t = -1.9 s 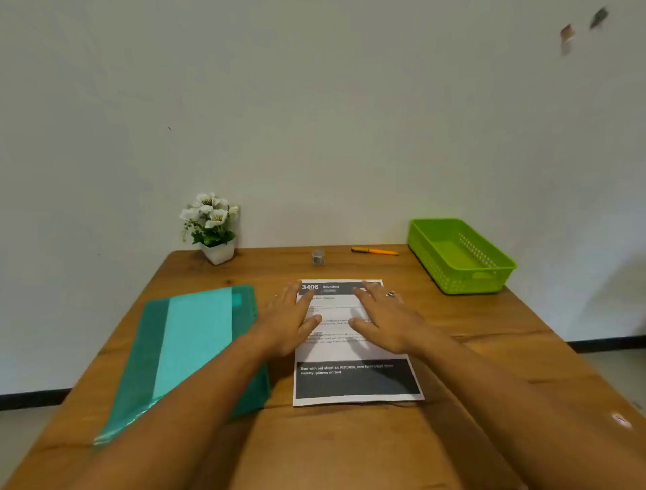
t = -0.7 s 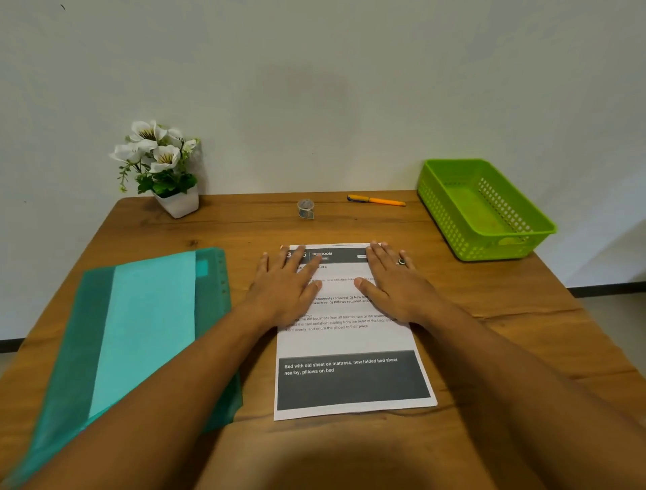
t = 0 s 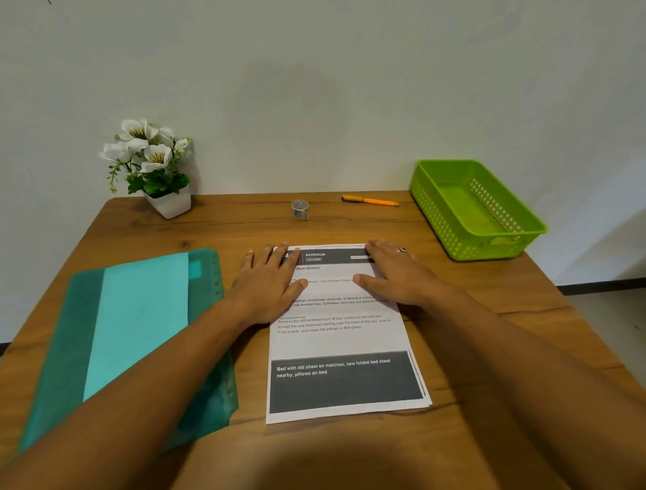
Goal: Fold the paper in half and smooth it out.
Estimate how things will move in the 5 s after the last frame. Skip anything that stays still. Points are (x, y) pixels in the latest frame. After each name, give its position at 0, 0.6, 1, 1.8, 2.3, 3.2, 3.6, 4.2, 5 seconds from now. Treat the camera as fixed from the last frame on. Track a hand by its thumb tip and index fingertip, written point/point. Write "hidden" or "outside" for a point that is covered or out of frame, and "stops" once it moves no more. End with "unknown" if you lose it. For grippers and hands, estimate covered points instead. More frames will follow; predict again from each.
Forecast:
printed paper sheet: (339, 325) (336, 320) (332, 312) (330, 334) (335, 328) (327, 329) (323, 327) (335, 305) (329, 310)
left hand: (305, 277)/(298, 244) (297, 246)/(292, 238) (295, 241)/(296, 236) (311, 281)/(316, 275) (312, 285)/(300, 260) (316, 290)/(306, 261) (299, 290)/(288, 257) (288, 265)/(295, 251) (319, 293)/(320, 267)
right hand: (355, 275)/(365, 246) (369, 247)/(372, 243) (366, 246)/(363, 237) (323, 286)/(329, 282) (371, 282)/(374, 263) (330, 290)/(330, 248) (354, 293)/(356, 252) (373, 259)/(371, 255) (332, 296)/(333, 278)

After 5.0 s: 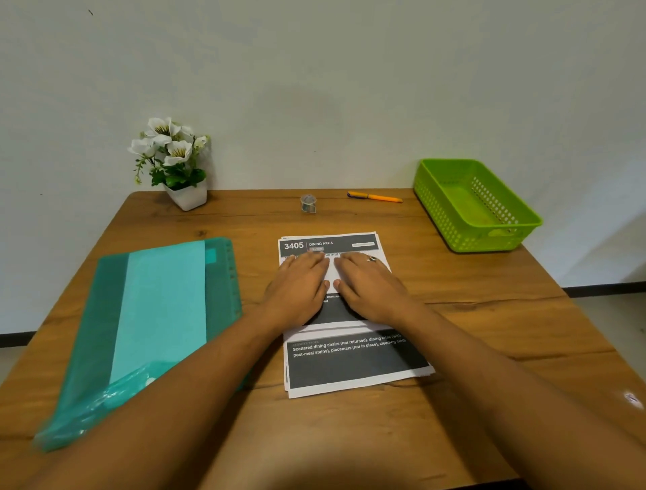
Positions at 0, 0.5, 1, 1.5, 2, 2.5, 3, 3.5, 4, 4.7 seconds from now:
printed paper sheet: (335, 293) (337, 294) (326, 294) (344, 292) (325, 292) (347, 294) (345, 295) (343, 296) (343, 293) (348, 292)
left hand: (326, 278)/(327, 255) (326, 281)/(314, 250) (326, 281)/(315, 250) (339, 285)/(329, 252) (318, 278)/(300, 247) (325, 293)/(314, 253) (321, 299)/(316, 261) (321, 297)/(321, 264) (327, 294)/(324, 252) (318, 293)/(315, 250)
right hand: (338, 281)/(339, 266) (342, 283)/(357, 252) (333, 284)/(336, 255) (355, 279)/(366, 251) (331, 289)/(336, 255) (356, 285)/(362, 251) (354, 297)/(356, 258) (352, 299)/(353, 259) (343, 296)/(345, 256) (377, 292)/(380, 256)

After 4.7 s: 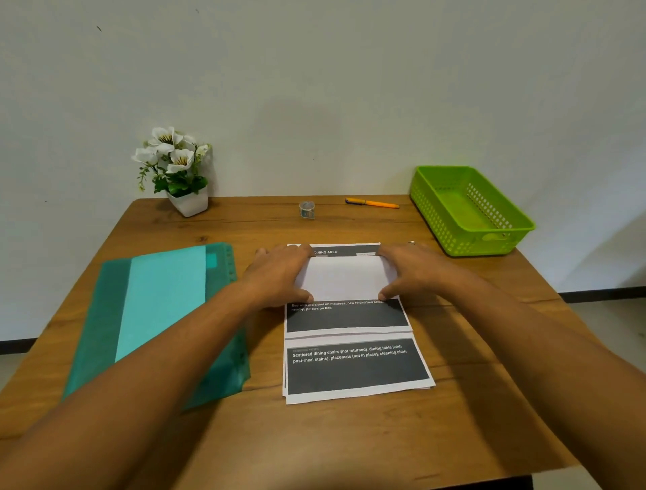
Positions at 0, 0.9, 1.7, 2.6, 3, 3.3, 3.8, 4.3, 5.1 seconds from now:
printed paper sheet: (345, 295) (348, 284) (344, 285) (332, 286) (342, 285) (344, 285) (334, 257) (321, 232) (341, 207)
left hand: (316, 295)/(313, 254) (326, 280)/(321, 268) (325, 290)/(308, 261) (314, 290)/(303, 261) (322, 293)/(309, 265) (322, 295)/(310, 276) (328, 231)/(330, 227) (304, 167)/(314, 178) (308, 193)/(301, 166)
right hand: (374, 294)/(376, 259) (371, 299)/(374, 274) (370, 287)/(377, 262) (343, 296)/(351, 265) (365, 292)/(380, 263) (364, 293)/(379, 262) (336, 231)/(332, 230) (336, 208)/(332, 216) (365, 176)/(362, 175)

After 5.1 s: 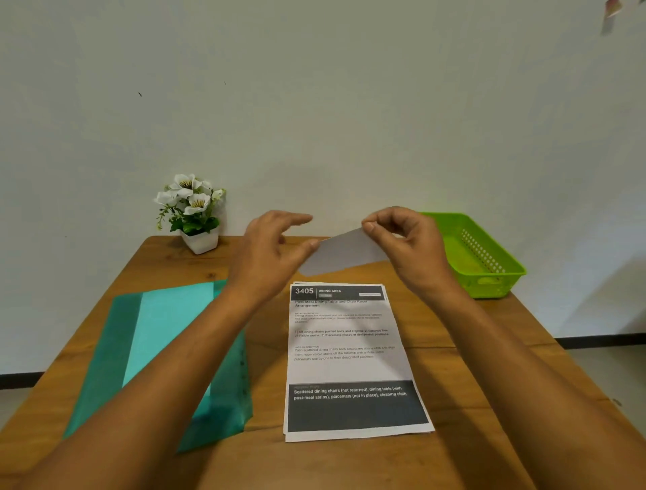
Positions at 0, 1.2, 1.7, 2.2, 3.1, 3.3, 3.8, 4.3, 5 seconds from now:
printed paper sheet: (345, 252) (333, 265) (334, 271) (359, 321) (351, 320) (343, 322) (351, 320) stops
left hand: (316, 239)/(310, 214) (322, 219)/(325, 223) (293, 232)/(297, 235) (327, 331)/(328, 304) (324, 331)/(318, 302) (325, 332)/(318, 304) (324, 331)/(317, 302) (340, 328)/(332, 299) (321, 326)/(312, 297)
right hand: (367, 225)/(365, 224) (343, 236)/(336, 244) (381, 265)/(376, 273) (397, 299)/(388, 300) (380, 320)/(390, 297) (346, 326)/(353, 301) (379, 321)/(387, 297) (378, 319)/(386, 295) (380, 322)/(398, 295)

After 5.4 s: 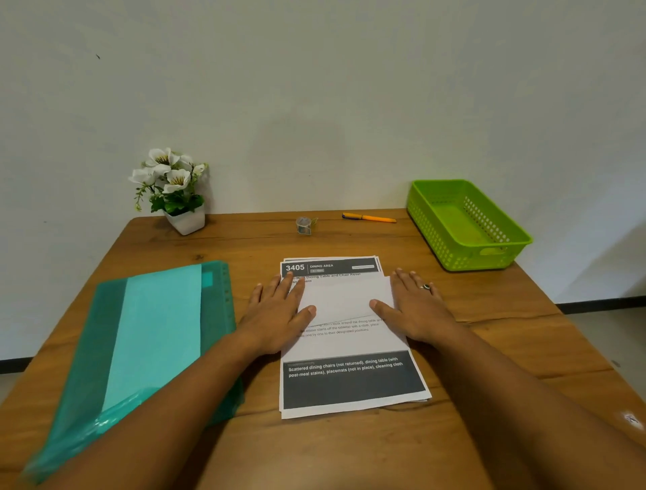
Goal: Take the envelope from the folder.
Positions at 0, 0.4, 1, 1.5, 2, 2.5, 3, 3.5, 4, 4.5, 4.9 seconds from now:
printed paper sheet: (345, 297) (333, 312) stops
white envelope: hidden hidden hidden hidden hidden (140, 353) (142, 355) (126, 374) (150, 253) (282, 242) (285, 272)
teal plastic folder: (151, 349) (151, 349) (138, 362) (142, 368) (143, 376) (146, 371) (153, 367) (152, 372) (148, 349) stops
left hand: (313, 304)/(303, 273) (235, 326)/(236, 300) (128, 393)/(137, 400) (129, 428)/(141, 389) (136, 426)/(143, 392) (122, 391)/(128, 394) (145, 415)/(132, 376) (150, 414)/(144, 383) (142, 375)/(139, 331) (236, 262)/(244, 249) (276, 292)/(276, 268)
right hand: (372, 298)/(393, 269) (315, 315)/(318, 271) (153, 387)/(174, 386) (169, 420)/(166, 389) (157, 413)/(165, 392) (161, 409)/(161, 387) (175, 396)/(179, 395) (141, 350)/(156, 343) (161, 197)/(195, 196) (299, 239)/(308, 217) (333, 282)/(339, 272)

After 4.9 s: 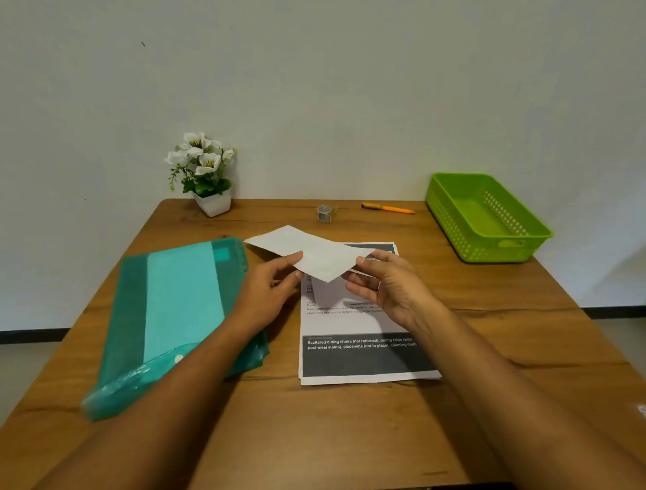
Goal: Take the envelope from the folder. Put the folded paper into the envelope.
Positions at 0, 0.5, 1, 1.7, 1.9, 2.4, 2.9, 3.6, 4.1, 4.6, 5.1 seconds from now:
printed paper sheet: (338, 293) (338, 293) (338, 293) (338, 293) (375, 273) (390, 277) (427, 283) (404, 279) (402, 279) (417, 282) (408, 301)
white envelope: (308, 252) (312, 251) (313, 247) (302, 246) (302, 250) (293, 246) (293, 242) (287, 244) (290, 243) stops
left hand: (299, 270)/(299, 248) (314, 280)/(312, 263) (314, 276)/(321, 265) (327, 277)/(328, 270) (326, 281)/(326, 279) (323, 270)/(323, 260) (328, 268)/(334, 254) (346, 274)/(342, 258) (343, 265)/(343, 257) (333, 269)/(338, 258) (339, 273)/(346, 256)
right hand: (354, 263)/(359, 255) (345, 267)/(347, 258) (341, 262)/(349, 264) (354, 264)/(359, 270) (366, 289)/(365, 255) (374, 288)/(373, 261) (403, 278)/(411, 279) (385, 267)/(385, 270) (386, 270)/(392, 265) (394, 264)/(394, 248) (379, 281)/(379, 264)

